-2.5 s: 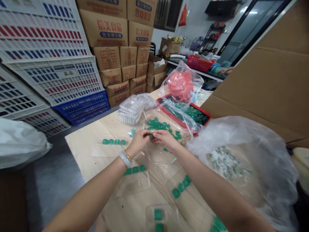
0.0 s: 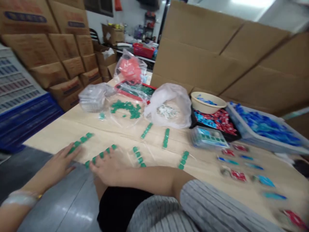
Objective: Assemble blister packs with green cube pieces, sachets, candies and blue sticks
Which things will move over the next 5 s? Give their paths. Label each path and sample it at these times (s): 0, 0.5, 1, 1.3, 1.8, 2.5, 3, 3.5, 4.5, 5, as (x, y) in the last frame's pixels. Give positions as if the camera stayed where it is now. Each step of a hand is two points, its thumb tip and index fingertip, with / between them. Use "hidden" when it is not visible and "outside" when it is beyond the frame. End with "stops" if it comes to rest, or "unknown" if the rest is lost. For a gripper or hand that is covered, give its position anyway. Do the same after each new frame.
clear blister tray with green cubes: (80, 142) (139, 146) (216, 151) (229, 165) (262, 173) (235, 186) (256, 188) (256, 188) (251, 191) (304, 181)
clear blister tray with green cubes: (101, 155) (179, 146) (241, 170) (241, 168) (242, 169) (247, 164) (274, 197) (239, 167) (235, 168) (235, 168)
right hand: (98, 171)/(91, 163) (199, 161)/(189, 146) (243, 164)/(232, 157) (246, 178)/(243, 163) (260, 183)/(249, 171) (277, 172)/(269, 167) (277, 176)/(270, 173) (263, 176)/(260, 172) (245, 193)/(241, 188) (291, 171)/(283, 167)

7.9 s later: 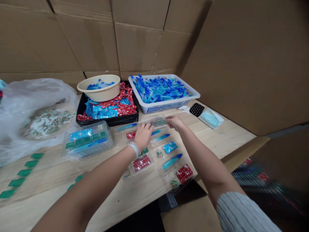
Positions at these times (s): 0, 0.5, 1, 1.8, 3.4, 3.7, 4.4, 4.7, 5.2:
clear blister tray with green cubes: outside outside outside outside hidden hidden hidden (131, 208) (108, 211)
clear blister tray with green cubes: (76, 182) (76, 182) (76, 182) (57, 205) (180, 170) (175, 169) (179, 172) (178, 168) (182, 162)
left hand: (151, 131)/(155, 127) (149, 137)/(153, 135) (78, 165)/(82, 156) outside unknown
right hand: (165, 121)/(165, 120) (164, 122)/(162, 119) (148, 132)/(146, 127) outside/(47, 197) (197, 170)/(201, 165) (172, 170)/(176, 158) (169, 192)/(171, 170) (168, 182)/(170, 164) (186, 168)/(180, 158)

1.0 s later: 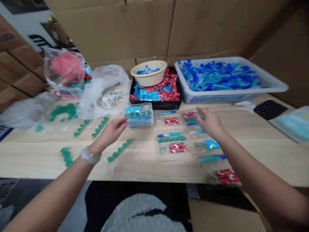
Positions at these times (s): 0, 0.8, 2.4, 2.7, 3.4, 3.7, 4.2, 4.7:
clear blister tray with green cubes: (67, 157) (67, 157) hidden hidden hidden (168, 174) (149, 168) (138, 162)
clear blister tray with green cubes: (120, 150) (110, 153) (221, 170) (216, 165) (221, 170) (221, 165) (229, 160) (261, 161)
left hand: (133, 128)/(134, 124) (94, 177)/(105, 161) unknown
right hand: (190, 119)/(189, 113) (112, 161)/(116, 142) (249, 174)/(256, 173) (213, 162)/(221, 153) (204, 180)/(210, 162) (205, 171)/(211, 156) (235, 167)/(228, 154) outside/(288, 150)

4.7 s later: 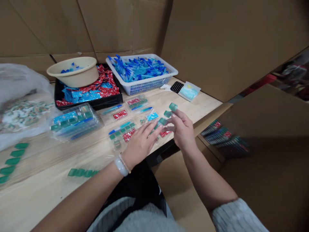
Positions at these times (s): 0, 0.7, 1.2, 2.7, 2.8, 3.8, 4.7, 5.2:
clear blister tray with green cubes: (84, 173) (84, 173) (84, 173) (151, 123) (153, 117) (148, 116) (146, 113) (143, 115)
clear blister tray with green cubes: (165, 118) (158, 127) (158, 127) stops
left hand: (154, 143)/(160, 129) (153, 134)/(154, 128) (150, 151)/(151, 137) (146, 109)/(146, 110) (148, 103)/(148, 104) (147, 123)/(142, 115) (136, 119)/(139, 112) (139, 126)/(142, 121)
right hand: (177, 113)/(172, 106) (169, 120)/(170, 121) (170, 121)/(172, 117) (160, 105)/(157, 106) (159, 103)/(157, 104) (153, 108)/(153, 110) (160, 115)/(163, 109) (152, 130)/(156, 122)

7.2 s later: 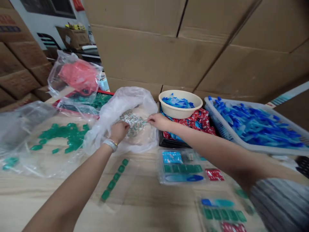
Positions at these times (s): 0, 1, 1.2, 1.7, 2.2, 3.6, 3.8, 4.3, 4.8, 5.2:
left hand: (129, 127)/(129, 127) (138, 123)/(140, 123) (138, 123)/(139, 123) (137, 123)/(138, 122) (130, 124)/(129, 126) (132, 135)/(134, 134) (133, 135)/(134, 134) (132, 136)/(135, 133) (127, 135)/(129, 131) (129, 134)/(130, 129)
right hand: (150, 122)/(147, 123) (144, 122)/(143, 123) (144, 121)/(142, 122) (146, 124)/(145, 123) (145, 124)/(145, 124) (139, 134)/(138, 135) (140, 135)/(137, 135) (139, 135)/(138, 135) stops

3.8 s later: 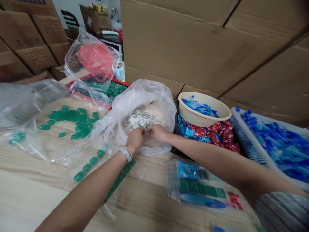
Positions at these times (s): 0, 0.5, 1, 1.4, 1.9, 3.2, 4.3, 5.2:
small white-green wrapped candy: hidden hidden hidden hidden hidden (148, 128) outside (233, 203)
left hand: (144, 134)/(146, 133) (144, 134)/(146, 132) (139, 133)/(141, 129) (141, 133)/(144, 127) (142, 134)/(141, 135) (145, 129)/(147, 133) outside outside/(243, 221)
right hand: (151, 135)/(148, 135) (151, 135)/(149, 135) (150, 135)/(148, 133) (152, 135)/(150, 133) (156, 136)/(153, 135) (152, 132)/(148, 130) (252, 199)/(246, 194) (238, 207)/(231, 204)

